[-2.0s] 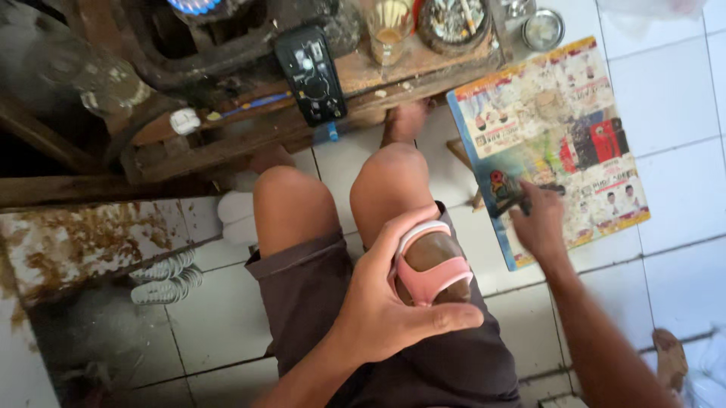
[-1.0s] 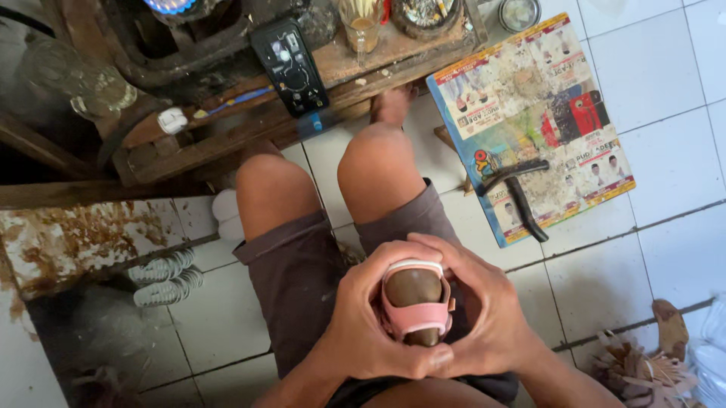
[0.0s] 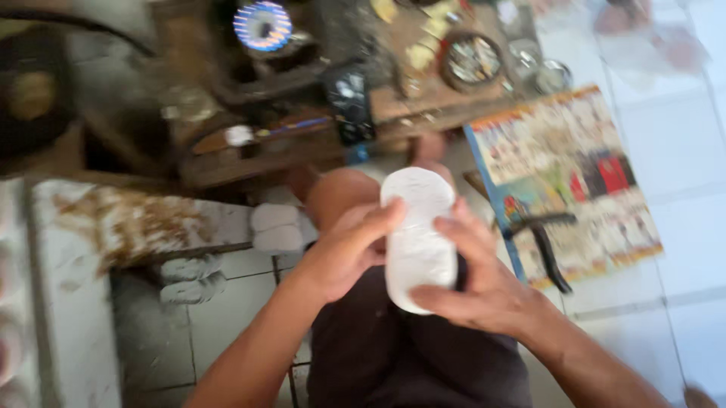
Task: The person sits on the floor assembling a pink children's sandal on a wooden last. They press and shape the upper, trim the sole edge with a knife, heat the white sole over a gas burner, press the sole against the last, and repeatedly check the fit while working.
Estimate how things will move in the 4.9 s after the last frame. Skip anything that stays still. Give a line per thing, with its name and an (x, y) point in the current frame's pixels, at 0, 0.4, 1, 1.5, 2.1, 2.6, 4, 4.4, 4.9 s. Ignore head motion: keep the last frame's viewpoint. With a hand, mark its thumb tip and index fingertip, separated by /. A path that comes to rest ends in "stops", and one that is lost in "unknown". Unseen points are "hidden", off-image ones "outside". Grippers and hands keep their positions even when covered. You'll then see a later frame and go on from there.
pink sandal with white sole on a last: (420, 238) (393, 181) (400, 207) (387, 302) (383, 272) (428, 299) (452, 280) (552, 169) (550, 172)
left hand: (396, 206)/(424, 206) (401, 201)/(386, 159) (399, 234)/(399, 180) (354, 327)/(381, 241) (383, 286)/(347, 220) (450, 319)/(407, 258) (390, 267)/(404, 221) (373, 255)/(382, 232) (386, 265)/(391, 240)
right hand: (419, 290)/(421, 280) (402, 189)/(396, 144) (411, 217)/(400, 181) (433, 268)/(394, 224) (440, 286)/(399, 248) (450, 385)/(430, 293) (519, 325)/(479, 295) (567, 163)/(551, 164) (552, 181)/(587, 163)

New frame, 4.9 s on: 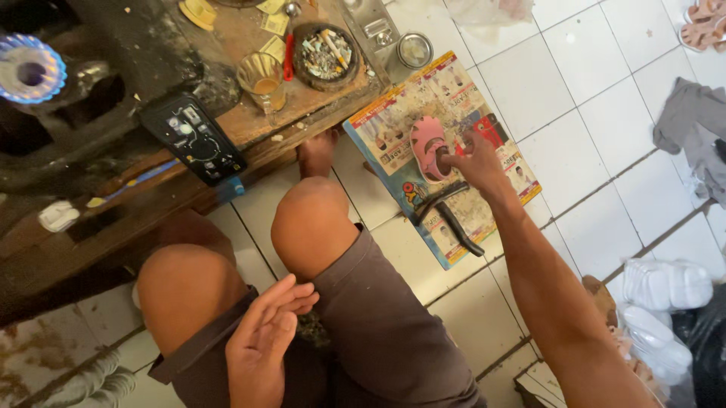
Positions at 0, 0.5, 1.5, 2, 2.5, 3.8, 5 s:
pink sandal with white sole on a last: (430, 148) (412, 128) (392, 284) outside outside hidden hidden
pink sandal upper on a wooden last: hidden hidden hidden hidden hidden (103, 393) (253, 115)
left hand: (291, 313)/(290, 279) (310, 236)/(312, 212) (408, 331)/(381, 275) outside unknown
right hand: (435, 156)/(459, 130) (429, 160)/(396, 143) (402, 288)/(377, 233) (239, 325)/(215, 317) outside (95, 294)/(82, 323) (307, 64)/(236, 87)

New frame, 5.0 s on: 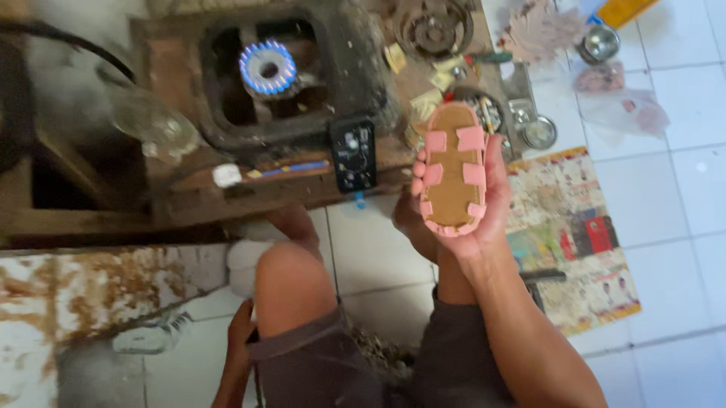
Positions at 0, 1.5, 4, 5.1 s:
pink sandal upper on a wooden last: (454, 170) (404, 176) outside (427, 334)
white rubber sole: hidden (175, 51) (131, 89) (368, 311)
left hand: (253, 289)/(254, 292) (195, 46)/(184, 27) (43, 63)/(59, 39) (340, 304)/(358, 245)
right hand: (503, 138)/(437, 140) (440, 138)/(390, 139) (148, 15)/(183, 1) (411, 344)/(451, 272)

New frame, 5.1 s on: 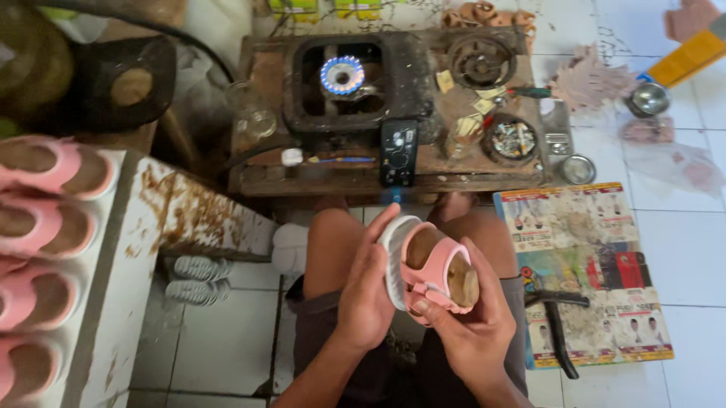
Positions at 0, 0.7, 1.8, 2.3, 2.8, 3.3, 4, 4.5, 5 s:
pink sandal upper on a wooden last: (438, 272) (421, 281) (401, 341) (398, 343) (399, 344) (414, 353) outside outside outside
white rubber sole: (394, 258) (391, 275) (379, 301) (376, 304) (371, 313) (379, 323) (457, 400) (421, 386) (417, 396)
left hand: (373, 244)/(394, 209) (377, 257)/(399, 231) (351, 321)/(384, 285) (348, 325)/(379, 292) (347, 336)/(374, 298) (349, 308)/(381, 295) outside/(449, 369) (394, 397)/(422, 391) (391, 407)/(414, 405)
right hand: (424, 300)/(467, 246) (408, 310)/(446, 258) (374, 366)/(429, 316) (374, 367)/(425, 314) (377, 375)/(420, 316) (394, 386)/(424, 324) outside/(494, 364) outside/(446, 390) outside/(443, 397)

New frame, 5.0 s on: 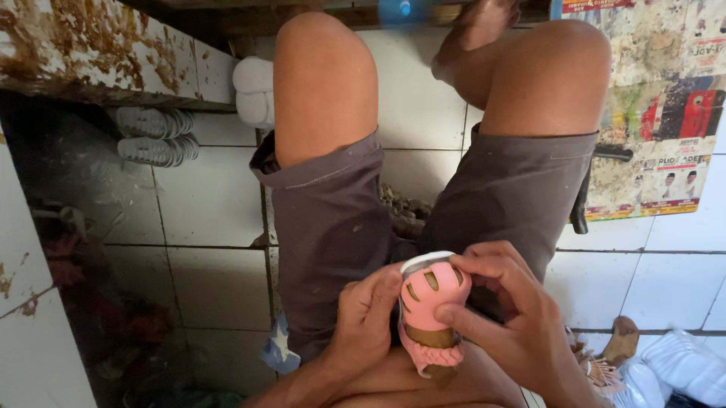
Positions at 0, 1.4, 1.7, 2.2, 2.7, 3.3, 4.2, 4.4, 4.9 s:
pink sandal upper on a wooden last: (432, 315) (403, 217) (408, 214) (412, 207) (422, 203) (425, 192) (497, 35) (489, 39) (462, 179)
white rubber sole: (425, 262) (441, 178) (451, 179) (457, 173) (470, 168) (473, 163) (484, 68) (480, 69) (502, 167)
left hand: (394, 274)/(419, 269) (394, 188)/(402, 157) (415, 193)/(411, 153) (420, 188)/(417, 142) (430, 186)/(424, 136) (431, 174)/(434, 99) (522, 82)/outside (497, 83)/(501, 10) (456, 173)/(455, 89)
right hand: (446, 313)/(457, 263) (472, 253)/(500, 182) (468, 243)/(486, 167) (465, 243)/(488, 152) (480, 245)/(511, 149) (460, 269)/(475, 164) (529, 92)/(563, 46) (525, 91)/(558, 55) (454, 255)/(483, 163)

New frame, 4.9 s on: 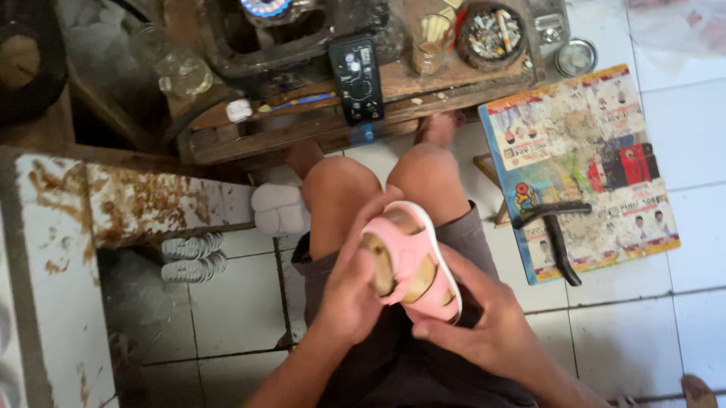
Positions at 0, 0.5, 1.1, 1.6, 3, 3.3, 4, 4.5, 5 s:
black cobbler's hammer: (555, 235) (555, 235) (555, 235) (555, 235) (519, 280) (527, 305) (516, 315) (532, 291) (518, 242)
pink sandal upper on a wooden last: (411, 265) (409, 300) (410, 289) (460, 353) (407, 272) (406, 275) (403, 263) (430, 353) (429, 304)
white rubber sole: (437, 252) (437, 277) (426, 254) (455, 296) (431, 266) (432, 267) (425, 247) (457, 322) (433, 284)
left hand: (388, 266)/(391, 205) (403, 307)/(406, 238) (426, 313)/(402, 238) (494, 356)/(441, 311) (392, 258)/(411, 225) (389, 260)/(407, 224) (359, 226)/(383, 207) (428, 357)/(438, 310) (447, 330)/(430, 290)
right hand: (424, 326)/(431, 248) (446, 287)/(441, 248) (463, 290)/(449, 259) (510, 230)/(524, 188) (474, 297)/(455, 278) (480, 315)/(463, 292) (503, 321)/(470, 297) (523, 285)/(473, 282) (481, 279)/(456, 274)

